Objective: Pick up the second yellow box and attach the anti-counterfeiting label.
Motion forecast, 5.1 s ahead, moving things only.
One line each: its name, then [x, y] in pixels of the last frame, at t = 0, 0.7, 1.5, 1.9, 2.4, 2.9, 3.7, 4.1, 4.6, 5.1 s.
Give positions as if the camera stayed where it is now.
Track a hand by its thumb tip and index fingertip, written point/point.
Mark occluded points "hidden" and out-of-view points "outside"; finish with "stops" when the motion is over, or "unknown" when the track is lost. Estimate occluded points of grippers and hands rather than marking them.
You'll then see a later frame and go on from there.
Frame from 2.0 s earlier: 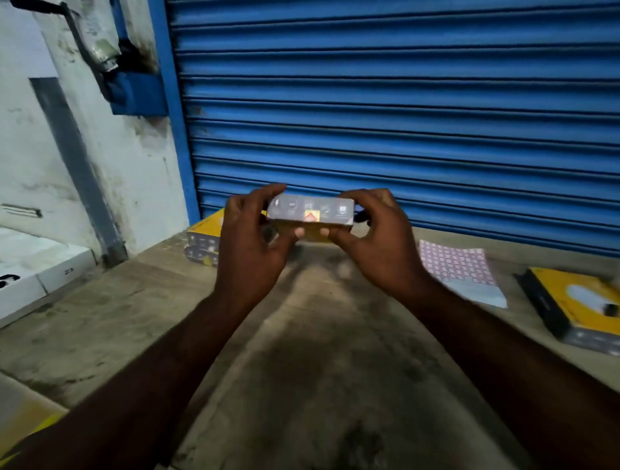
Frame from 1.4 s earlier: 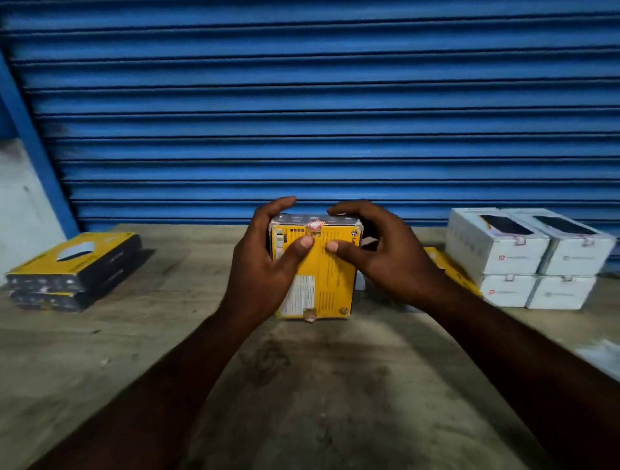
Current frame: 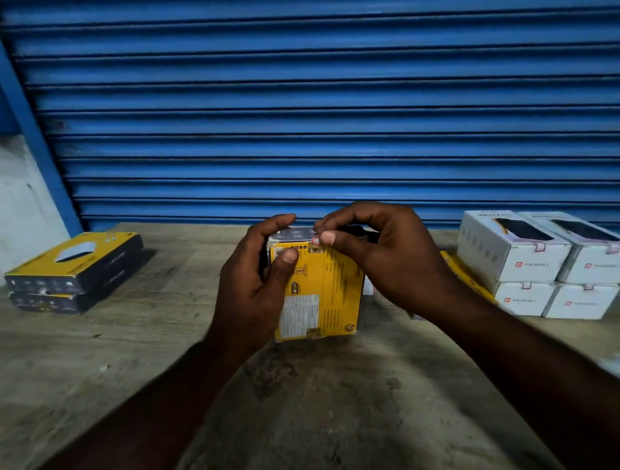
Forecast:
yellow and grey product box: [318, 285] [315, 288] [317, 292] [317, 293] [318, 293] [319, 292] [318, 291] [315, 291] [317, 293] [317, 260]
small red and white label: [316, 238] [330, 234] [323, 244] [322, 246] [321, 247] [325, 244] [323, 238] [315, 246] stops
right hand: [322, 235]/[319, 231] [330, 224]/[326, 229] [325, 236]/[317, 239] [325, 236]/[315, 240] [318, 242]/[317, 238] [317, 247]/[320, 239] [321, 234]/[327, 216] [329, 261]/[323, 226] [316, 255]/[325, 226] [317, 251]/[322, 215]

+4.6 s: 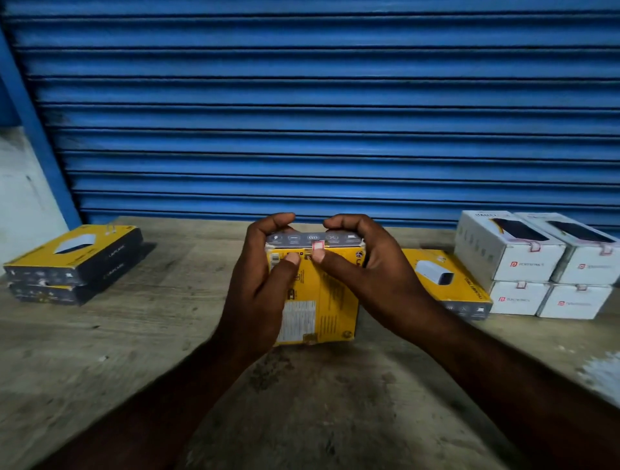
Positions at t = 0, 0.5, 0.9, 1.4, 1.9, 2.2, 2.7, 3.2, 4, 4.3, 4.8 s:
yellow and grey product box: [315, 288] [315, 255] [319, 254] [318, 255] [312, 260] [315, 262] [309, 268] [310, 293] [323, 263] [296, 255] [306, 253]
small red and white label: [318, 246] [318, 242] [323, 247] [319, 249] [314, 253] [311, 255] [305, 258] [308, 246] [330, 211] [330, 211] hidden
left hand: [291, 253]/[289, 216] [296, 250]/[285, 210] [294, 248]/[293, 217] [297, 254]/[294, 230] [302, 250]/[293, 217] [285, 253]/[297, 217] [282, 242]/[290, 221] [308, 246]/[286, 208] [306, 256]/[300, 231] [274, 254]/[285, 238] [278, 230]/[286, 209]
right hand: [314, 250]/[324, 223] [316, 246]/[321, 211] [326, 254]/[330, 231] [312, 249]/[329, 230] [326, 238]/[329, 234] [310, 254]/[334, 239] [302, 270]/[327, 238] [324, 269]/[333, 224] [345, 234]/[368, 212] [321, 264]/[322, 236] [320, 270]/[325, 237]

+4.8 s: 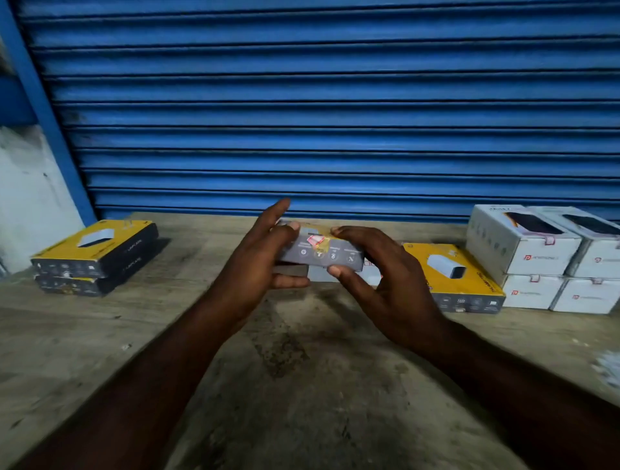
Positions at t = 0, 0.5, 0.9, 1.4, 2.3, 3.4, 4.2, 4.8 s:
yellow and grey product box: [320, 246] [327, 249] [330, 251] [329, 258] [333, 257] [330, 257] [328, 250] [328, 250]
small red and white label: [316, 240] [316, 240] [335, 246] [338, 248] [347, 238] [342, 234] [336, 239] [337, 239]
left hand: [293, 224]/[300, 204] [319, 268]/[310, 227] [320, 269]/[310, 229] [318, 276]/[318, 237] [322, 277]/[318, 243] [315, 274]/[314, 237] [310, 266]/[309, 231] [310, 266]/[310, 231]
right hand: [334, 262]/[338, 231] [337, 259]/[336, 233] [333, 255]/[336, 239] [340, 249]/[338, 238] [348, 234]/[348, 237] stops

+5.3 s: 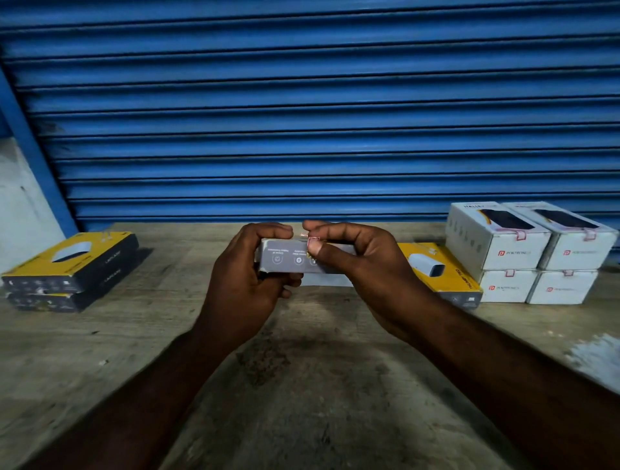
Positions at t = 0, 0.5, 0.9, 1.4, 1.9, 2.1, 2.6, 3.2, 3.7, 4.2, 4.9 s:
yellow and grey product box: [306, 255] [305, 253] [311, 240] [300, 241] [306, 236] [308, 237] [308, 237] [303, 233] [309, 220] [306, 224] [309, 231]
small red and white label: [313, 244] [309, 243] [319, 240] [299, 250] [307, 250] [310, 249] [312, 249] hidden hidden hidden hidden
left hand: [291, 270]/[287, 236] [280, 266]/[283, 235] [316, 273]/[289, 231] [299, 252]/[282, 238] [283, 253]/[284, 215] [289, 254]/[286, 215] [293, 260]/[288, 214] [285, 252]/[282, 222] [300, 263]/[270, 202] [290, 257]/[273, 207] [288, 248]/[279, 215]
right hand: [310, 245]/[304, 242] [308, 254]/[306, 234] [322, 251]/[328, 209] [309, 264]/[315, 218] [306, 252]/[324, 212] [305, 250]/[323, 214] [310, 252]/[320, 216] [303, 260]/[324, 227] [316, 269]/[309, 240] [309, 253]/[313, 234] [304, 271]/[317, 240]

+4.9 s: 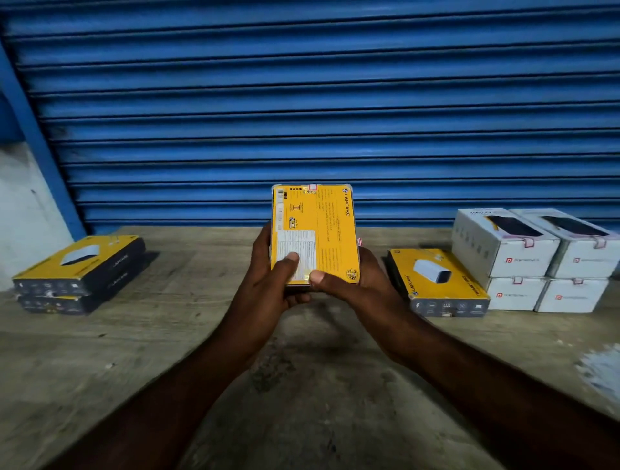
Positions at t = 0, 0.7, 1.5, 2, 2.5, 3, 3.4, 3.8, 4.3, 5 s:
yellow and grey product box: [315, 236] [317, 240] [322, 246] [309, 241] [340, 262] [336, 256] [384, 268] [408, 259] [414, 261] [441, 258]
left hand: [294, 253]/[285, 220] [300, 263]/[288, 224] [320, 289]/[299, 223] [285, 261]/[270, 232] [309, 258]/[311, 238] [317, 277]/[292, 242] [391, 283]/[361, 237] [419, 263]/[416, 259] [421, 260]/[415, 262] [111, 283]/[115, 272]
right hand: [309, 276]/[323, 246] [315, 278]/[328, 249] [324, 269]/[328, 243] [315, 285]/[337, 231] [337, 250]/[356, 241] [354, 238]/[379, 236] [408, 258]/[431, 286] [442, 259]/[457, 264] [454, 292]/[462, 271] [172, 328]/[180, 304]

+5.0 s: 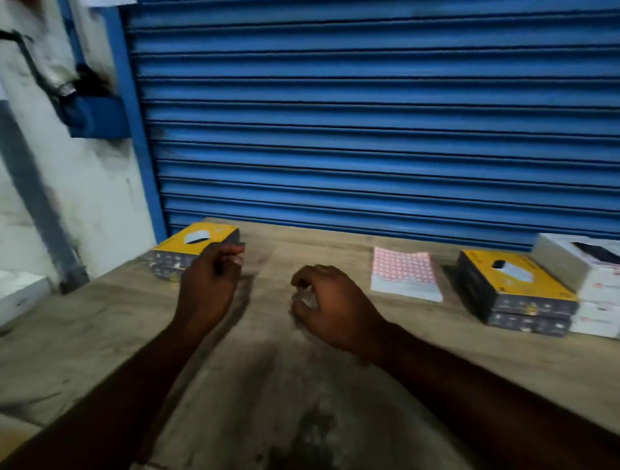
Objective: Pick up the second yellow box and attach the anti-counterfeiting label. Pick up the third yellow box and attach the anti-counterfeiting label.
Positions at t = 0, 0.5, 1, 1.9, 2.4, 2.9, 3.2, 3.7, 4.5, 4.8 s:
yellow and grey product box: [194, 243] [200, 244] [265, 241] [409, 280] [408, 267] [403, 264] [405, 261] [409, 263] [410, 265] [410, 256]
left hand: [237, 261]/[241, 253] [163, 267]/[166, 250] [246, 258]/[233, 215] [420, 255]/[404, 232] [418, 267]/[401, 239] [412, 270]/[392, 238] [420, 274]/[392, 240] [422, 277]/[396, 243] [426, 279]/[400, 245] [426, 278]/[405, 244]
right hand: [291, 304]/[293, 285] [200, 279]/[208, 250] [286, 256]/[288, 232] [442, 261]/[445, 233] [435, 267]/[435, 248] [433, 272]/[439, 255] [433, 275]/[436, 256] [438, 277]/[441, 259] [433, 275]/[438, 254] [436, 265]/[435, 258]

